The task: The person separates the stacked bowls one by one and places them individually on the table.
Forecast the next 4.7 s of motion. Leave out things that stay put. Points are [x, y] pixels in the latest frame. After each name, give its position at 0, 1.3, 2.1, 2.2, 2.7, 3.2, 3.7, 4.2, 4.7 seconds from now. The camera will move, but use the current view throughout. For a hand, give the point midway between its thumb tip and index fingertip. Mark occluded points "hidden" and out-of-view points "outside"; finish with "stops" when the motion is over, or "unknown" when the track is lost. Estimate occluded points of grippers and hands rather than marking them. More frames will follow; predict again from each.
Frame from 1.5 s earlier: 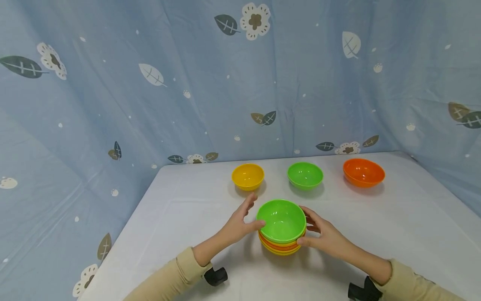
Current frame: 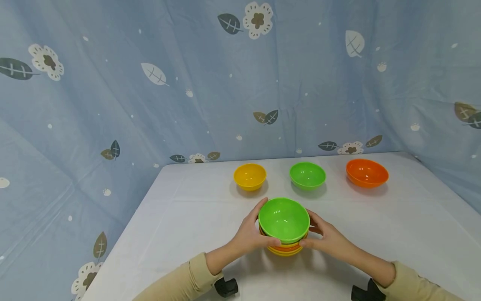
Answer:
green plastic bowl: [284, 220] [263, 202] [233, 187] [232, 186] [218, 182] [213, 179] [208, 176] [206, 174] [203, 173]
left hand: [274, 219] [251, 201] [223, 189] [221, 188] [208, 184] [202, 182] [197, 178] [196, 176] [194, 174]

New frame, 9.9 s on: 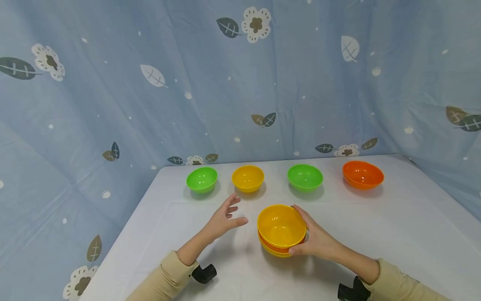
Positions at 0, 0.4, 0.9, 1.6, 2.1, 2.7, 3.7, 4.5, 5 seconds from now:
yellow plastic bowl: [282, 227] [282, 227] [281, 226] [282, 225] [287, 218] [304, 203] [346, 191] [369, 195] [383, 200]
left hand: [241, 207] [253, 218] [262, 226] stops
right hand: [289, 228] [289, 228] [288, 229] [288, 228] [294, 220] [313, 205] [357, 194] [379, 198] [394, 203]

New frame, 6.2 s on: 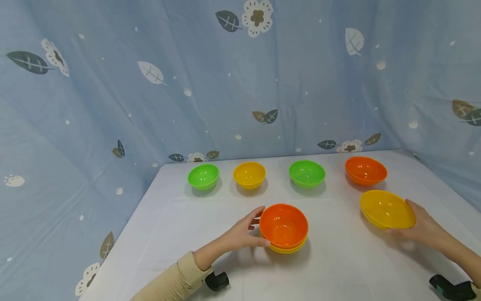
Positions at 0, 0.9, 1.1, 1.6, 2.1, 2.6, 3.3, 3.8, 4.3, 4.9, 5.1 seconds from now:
orange plastic bowl: [283, 226] [283, 226] [283, 226] [283, 226] [283, 226] [283, 226] [283, 226] [289, 218] [315, 200] [326, 206] [326, 208]
right hand: [401, 213] [370, 207] [353, 209] [336, 211] [310, 219] [295, 225] [288, 229] [294, 220] [320, 204] [332, 211] [332, 214]

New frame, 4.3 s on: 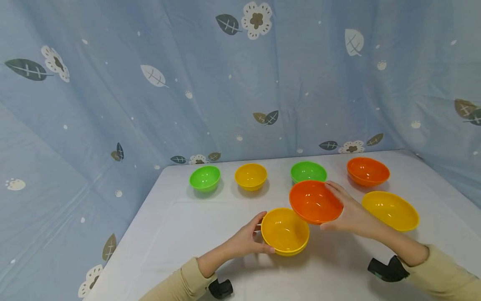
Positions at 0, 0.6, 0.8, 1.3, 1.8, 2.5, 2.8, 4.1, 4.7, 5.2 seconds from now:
orange plastic bowl: [316, 202] [327, 208] [328, 210] [325, 215] stops
yellow plastic bowl: [285, 231] [285, 231] [285, 231] [285, 231] [285, 231] [285, 231] [285, 231] [281, 227] [267, 216] [253, 208]
left hand: [270, 232] [270, 231] [269, 231] [269, 231] [270, 231] [273, 231] [275, 232] [272, 228] [257, 217] [245, 210]
right hand: [321, 206] [333, 213] [334, 215] [331, 220] [331, 226] [303, 233] [297, 233] stops

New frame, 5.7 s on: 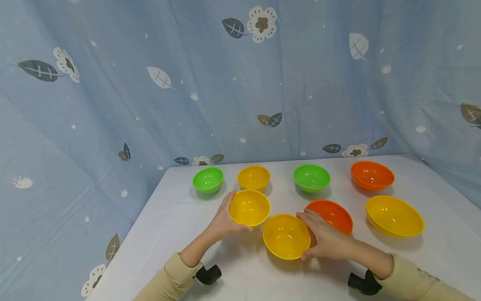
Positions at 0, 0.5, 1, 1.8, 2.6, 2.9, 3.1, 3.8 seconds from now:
left hand: [241, 210] [240, 211] [241, 213] [241, 218] [247, 221] [261, 229] [270, 233] [285, 241]

